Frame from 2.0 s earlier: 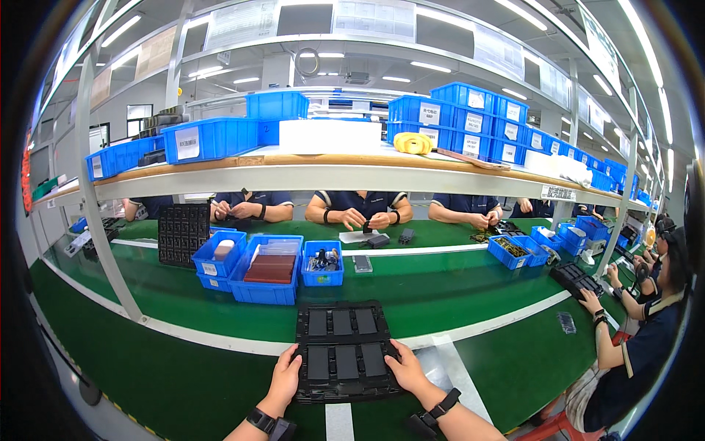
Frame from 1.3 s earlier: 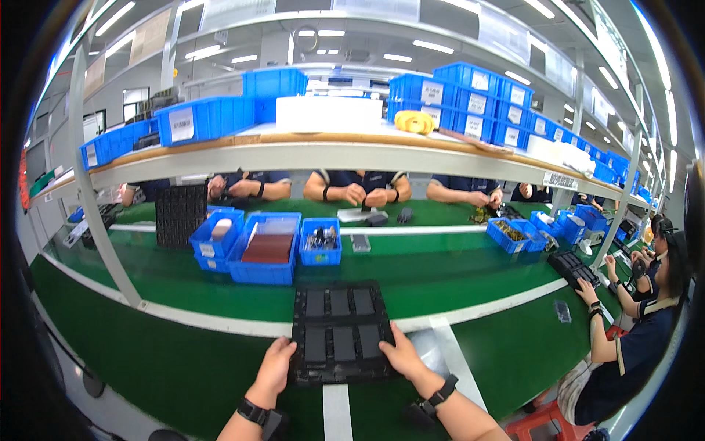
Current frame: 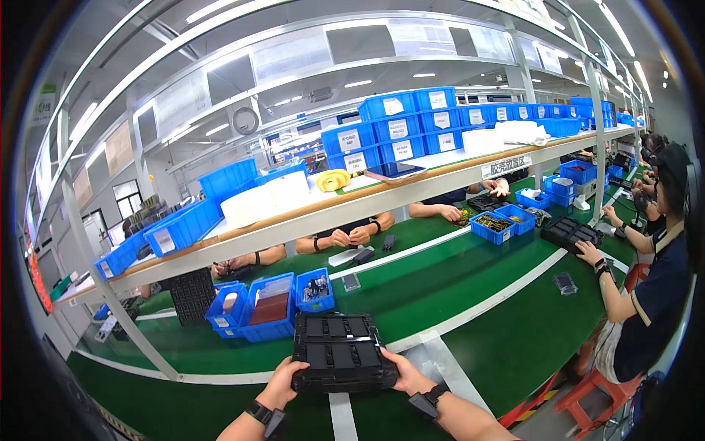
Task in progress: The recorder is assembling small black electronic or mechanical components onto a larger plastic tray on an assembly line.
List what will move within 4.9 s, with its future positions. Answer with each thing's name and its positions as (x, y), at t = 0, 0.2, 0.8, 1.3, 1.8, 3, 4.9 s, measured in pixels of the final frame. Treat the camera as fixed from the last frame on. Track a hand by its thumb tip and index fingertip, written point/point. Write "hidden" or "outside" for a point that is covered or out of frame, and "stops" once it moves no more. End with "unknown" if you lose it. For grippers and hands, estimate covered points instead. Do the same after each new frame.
stack of black plastic trays: (342, 351) (340, 345) (404, 304) (443, 254) (451, 256) hidden hidden
left hand: (306, 364)/(308, 358) (305, 366)/(302, 351) (313, 328)/(346, 325) (317, 425)/(295, 407) (318, 427)/(295, 408) (345, 376)/(362, 373) (352, 372)/(364, 367)
right hand: (382, 350)/(368, 356) (383, 354)/(371, 358) (444, 336)/(443, 310) (468, 267)/(473, 257) (465, 264)/(475, 256) (350, 376)/(347, 391) (348, 373)/(349, 387)

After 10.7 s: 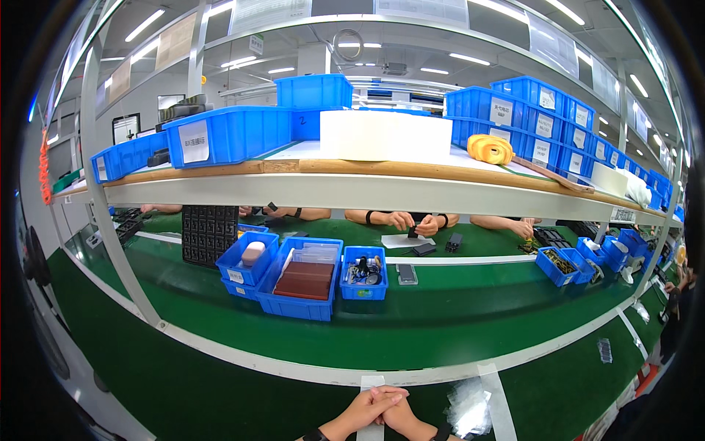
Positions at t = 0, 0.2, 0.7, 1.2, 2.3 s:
right hand: (377, 388)/(373, 409) (376, 389)/(371, 409) (376, 389)/(372, 408) (383, 403)/(381, 413) (376, 389)/(372, 408)

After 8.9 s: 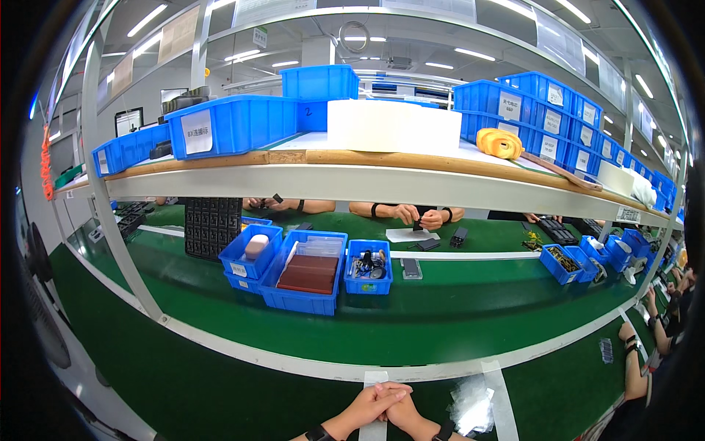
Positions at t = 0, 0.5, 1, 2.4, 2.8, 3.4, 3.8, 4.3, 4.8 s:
black tray with flat panels: hidden hidden hidden hidden hidden (576, 325) (576, 325) (576, 325) (558, 320)
short stack of black trays: hidden hidden hidden hidden hidden (576, 316) (576, 316) (576, 316) (558, 329)
left hand: (401, 393)/(409, 391) (398, 393)/(405, 391) (402, 392)/(411, 389) (401, 392)/(409, 390) (399, 393)/(407, 390) (393, 387)/(401, 388) (384, 375)/(399, 383) (375, 365)/(384, 375) (383, 373)/(389, 379)

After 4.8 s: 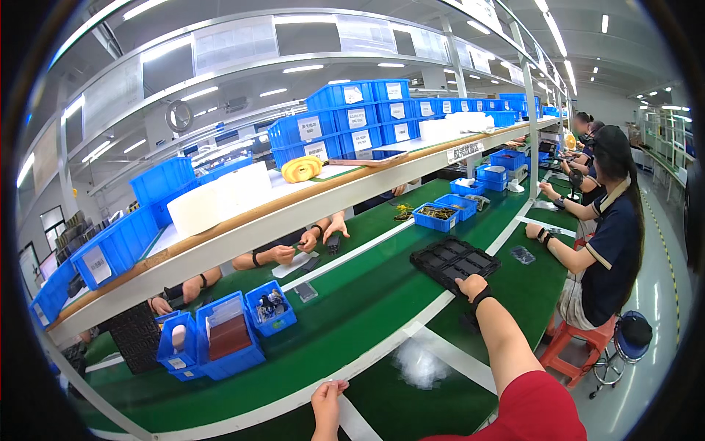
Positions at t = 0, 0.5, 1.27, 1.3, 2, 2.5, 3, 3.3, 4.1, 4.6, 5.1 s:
black tray with flat panels: (455, 261) (463, 260) (470, 263) (470, 263) (400, 337) (331, 383) (323, 383) stops
short stack of black trays: (453, 269) (460, 268) (471, 273) stops
left hand: (333, 382)/(343, 384) (335, 382)/(345, 383) (335, 382)/(345, 384) (336, 382)/(345, 383) (286, 375)/(325, 372) (306, 410)/(299, 394) (305, 407)/(286, 400) (306, 411)/(282, 398) (280, 406)/(277, 399) (268, 409)/(266, 405) (266, 415)/(267, 413)
right hand: (457, 278)/(468, 288) (480, 277)/(485, 283) (496, 265)/(500, 263) (496, 266)/(500, 262) (462, 297)/(450, 296) (385, 361)/(375, 365) (363, 375)/(373, 364) (370, 378)/(375, 363) (465, 311)/(460, 312) (525, 273)/(526, 272) (520, 265)/(531, 258)

